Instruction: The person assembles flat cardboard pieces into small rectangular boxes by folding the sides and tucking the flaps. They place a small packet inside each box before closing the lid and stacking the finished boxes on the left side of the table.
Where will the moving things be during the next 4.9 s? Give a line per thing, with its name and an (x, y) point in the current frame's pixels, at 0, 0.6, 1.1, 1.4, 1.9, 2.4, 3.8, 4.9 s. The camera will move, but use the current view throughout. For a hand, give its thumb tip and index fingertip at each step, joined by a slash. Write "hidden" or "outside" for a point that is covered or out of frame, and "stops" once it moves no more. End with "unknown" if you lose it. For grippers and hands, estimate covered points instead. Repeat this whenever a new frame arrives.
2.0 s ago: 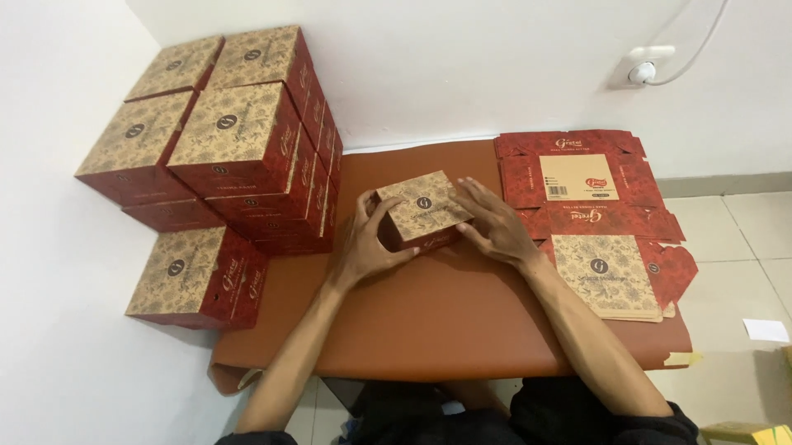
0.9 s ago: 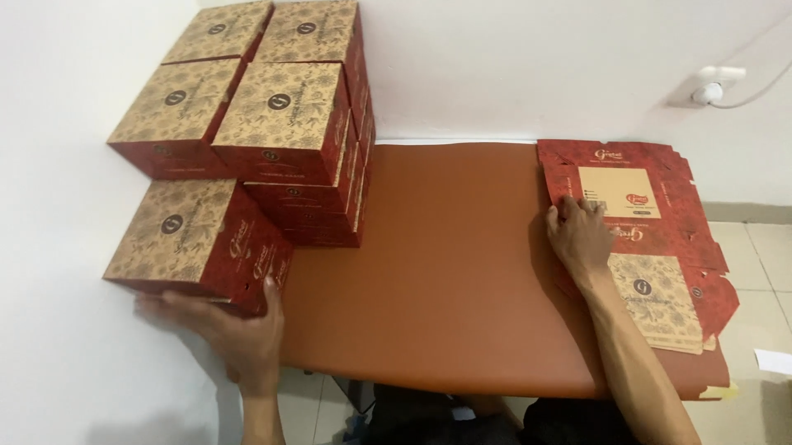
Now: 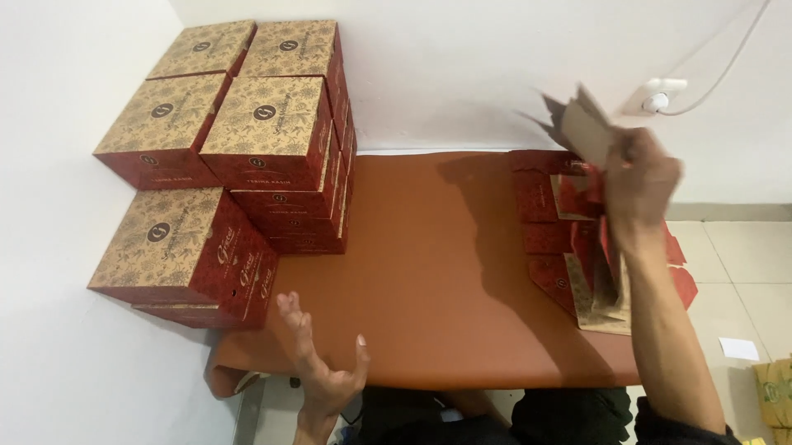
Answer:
red and tan foldable cardboard box blank: (600, 192) (577, 234) (612, 147) (497, 187) (453, 202) stops
left hand: (358, 336)/(307, 313) (376, 346)/(344, 305) (389, 318)/(357, 267) (431, 236)/(392, 190) (400, 204)/(383, 175) (427, 232)/(430, 227) (420, 231)/(391, 182) (421, 263)/(422, 235)
right hand: (624, 143)/(616, 141) (548, 202)/(561, 208) (719, 94)/(719, 145) (569, 156)/(576, 149) (492, 198)/(515, 176) (470, 226)/(462, 219) (489, 208)/(485, 185) (471, 265)/(470, 240)

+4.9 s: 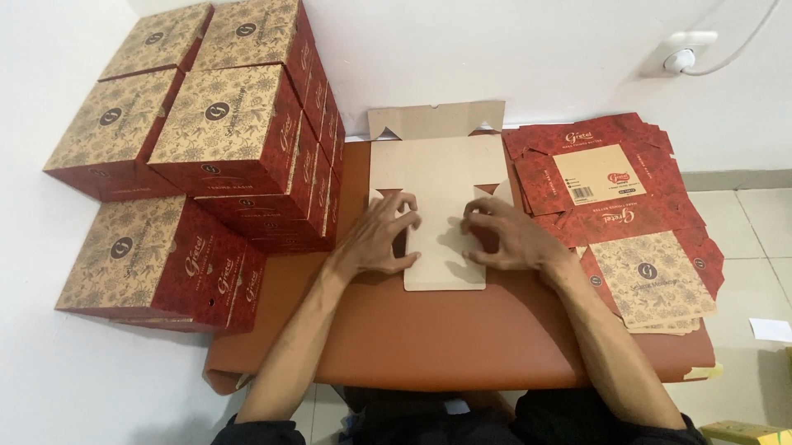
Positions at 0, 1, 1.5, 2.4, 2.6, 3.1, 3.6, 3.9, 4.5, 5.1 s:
red and tan foldable cardboard box blank: (441, 200) (436, 195) (444, 193) (438, 191) (446, 198) (450, 208) (451, 213) (446, 234) (445, 234) (441, 247)
left hand: (413, 259)/(413, 230) (435, 282)/(406, 259) (402, 217)/(383, 189) (392, 200)/(387, 197) (402, 217)/(377, 173) (407, 207)/(382, 169) (395, 210)/(403, 195) (398, 250)/(423, 244) (446, 267)/(447, 249) (424, 270)/(441, 229)
right hand: (466, 262)/(464, 234) (450, 281)/(473, 256) (479, 216)/(482, 201) (485, 234)/(478, 217) (488, 212)/(489, 200) (495, 190)/(512, 161) (485, 217)/(496, 197) (524, 254)/(476, 243) (456, 240)/(457, 211) (457, 236)/(461, 227)

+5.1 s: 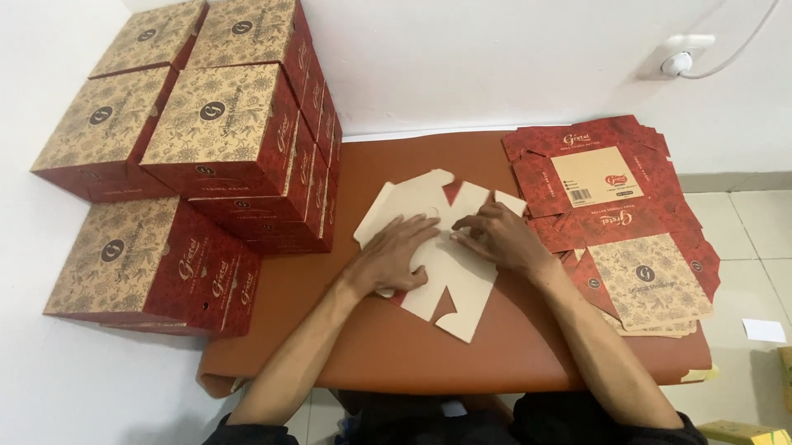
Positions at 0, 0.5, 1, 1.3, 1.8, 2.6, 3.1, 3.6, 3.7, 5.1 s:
red and tan foldable cardboard box blank: (439, 250) (437, 247) (437, 239) (436, 223) stops
left hand: (423, 273)/(439, 232) (402, 220)/(417, 215) (424, 241)/(427, 217) (427, 248)/(426, 221) (428, 246)/(414, 205) (394, 201)/(389, 207) (415, 243)/(423, 229) (401, 261)/(397, 252) (401, 260)/(396, 252) (389, 247)/(375, 242)
right hand: (456, 239)/(459, 230) (460, 236)/(455, 200) (487, 199)/(504, 184) (482, 212)/(487, 206) (499, 189)/(491, 176) (455, 257)/(452, 235) (452, 238)/(440, 234) (458, 258)/(440, 239) (458, 268)/(438, 240) (482, 241)/(499, 241)

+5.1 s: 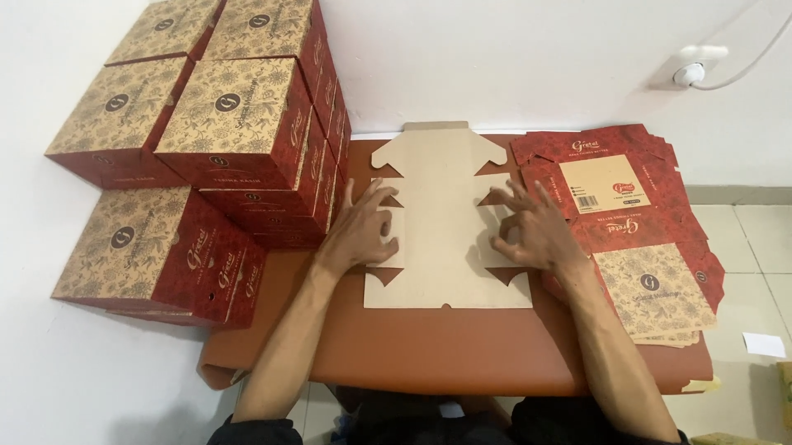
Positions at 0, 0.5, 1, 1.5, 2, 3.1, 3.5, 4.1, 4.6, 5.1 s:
red and tan foldable cardboard box blank: (443, 219) (447, 213) (442, 202) (441, 201) (445, 213) (469, 184) (469, 204) (495, 199) stops
left hand: (394, 246)/(380, 240) (427, 301)/(430, 265) (426, 243)/(434, 220) (443, 260)/(437, 217) (431, 287)/(434, 242) (393, 226)/(404, 219) (377, 232)/(398, 214) (425, 246)/(420, 236) (431, 235)/(439, 225) (438, 238)/(433, 232)
right hand: (487, 243)/(504, 244) (470, 241)/(476, 246) (486, 230)/(484, 211) (457, 256)/(459, 221) (484, 218)/(498, 184) (544, 196)/(529, 203) (455, 273)/(452, 230) (469, 220)/(469, 216) (454, 231)/(453, 225) (455, 241)/(450, 219)

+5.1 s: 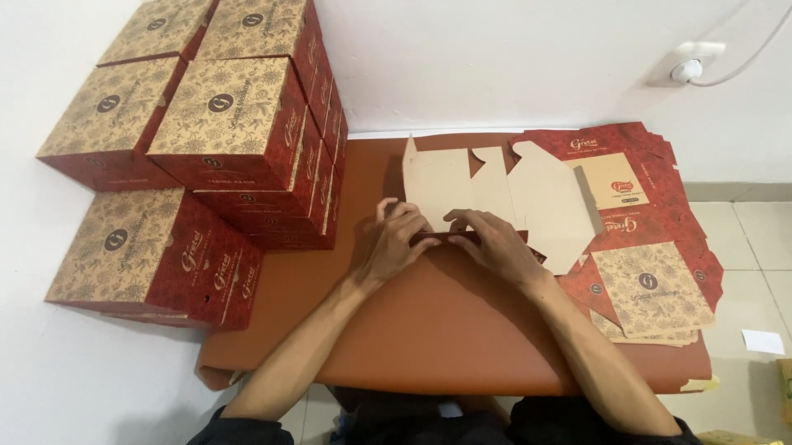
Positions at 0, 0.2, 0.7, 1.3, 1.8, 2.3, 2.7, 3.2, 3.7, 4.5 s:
red and tan foldable cardboard box blank: (493, 200) (490, 198) (470, 192) (470, 192) (461, 186) (435, 212) (438, 216) (431, 194) (431, 195) (434, 185)
left hand: (436, 238)/(431, 233) (433, 234)/(435, 222) (429, 232)/(430, 219) (431, 237)/(433, 222) (437, 244)/(438, 237) (400, 220)/(411, 218) (410, 270)/(425, 239) (419, 235)/(419, 230) (433, 236)/(424, 231) (418, 225)/(417, 219)
right hand: (453, 242)/(448, 220) (464, 253)/(465, 202) (481, 225)/(480, 223) (464, 227)/(465, 220) (452, 232)/(460, 230) (488, 225)/(488, 218) (460, 267)/(457, 246) (474, 248)/(489, 237) (464, 228)/(487, 236) (476, 219)/(480, 213)

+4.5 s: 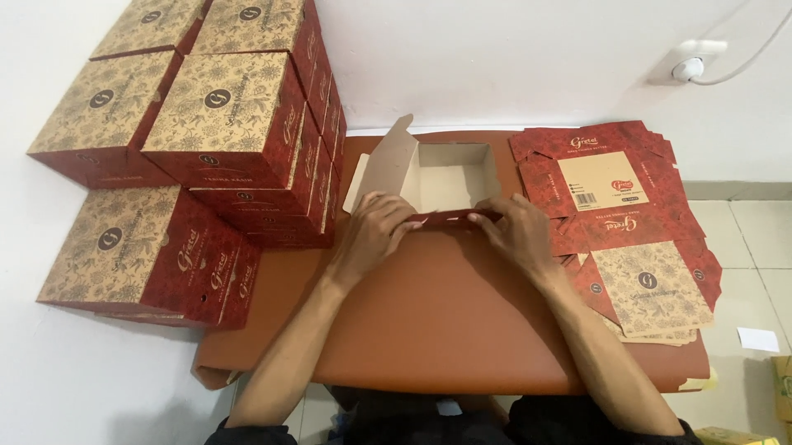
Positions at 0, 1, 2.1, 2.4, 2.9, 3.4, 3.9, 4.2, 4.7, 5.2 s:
red and tan foldable cardboard box blank: (433, 183) (426, 192) (426, 201) (431, 210) (439, 226) (452, 209) (447, 212) (449, 210) (443, 208) (443, 208)
left hand: (418, 223)/(417, 217) (416, 233)/(417, 232) (400, 208)/(382, 188) (380, 199)/(364, 186) (378, 197)/(378, 192) (376, 194)/(383, 176) (402, 211)/(400, 173) (403, 225)/(412, 185) (428, 232)/(442, 212) (427, 239)/(439, 222)
right hand: (476, 218)/(480, 211) (443, 242)/(448, 238) (482, 211)/(480, 173) (489, 210)/(493, 228) (481, 222)/(476, 185) (529, 179)/(527, 168) (482, 210)/(497, 166) (489, 218)/(491, 180) (476, 221)/(464, 206) (470, 235)/(463, 217)

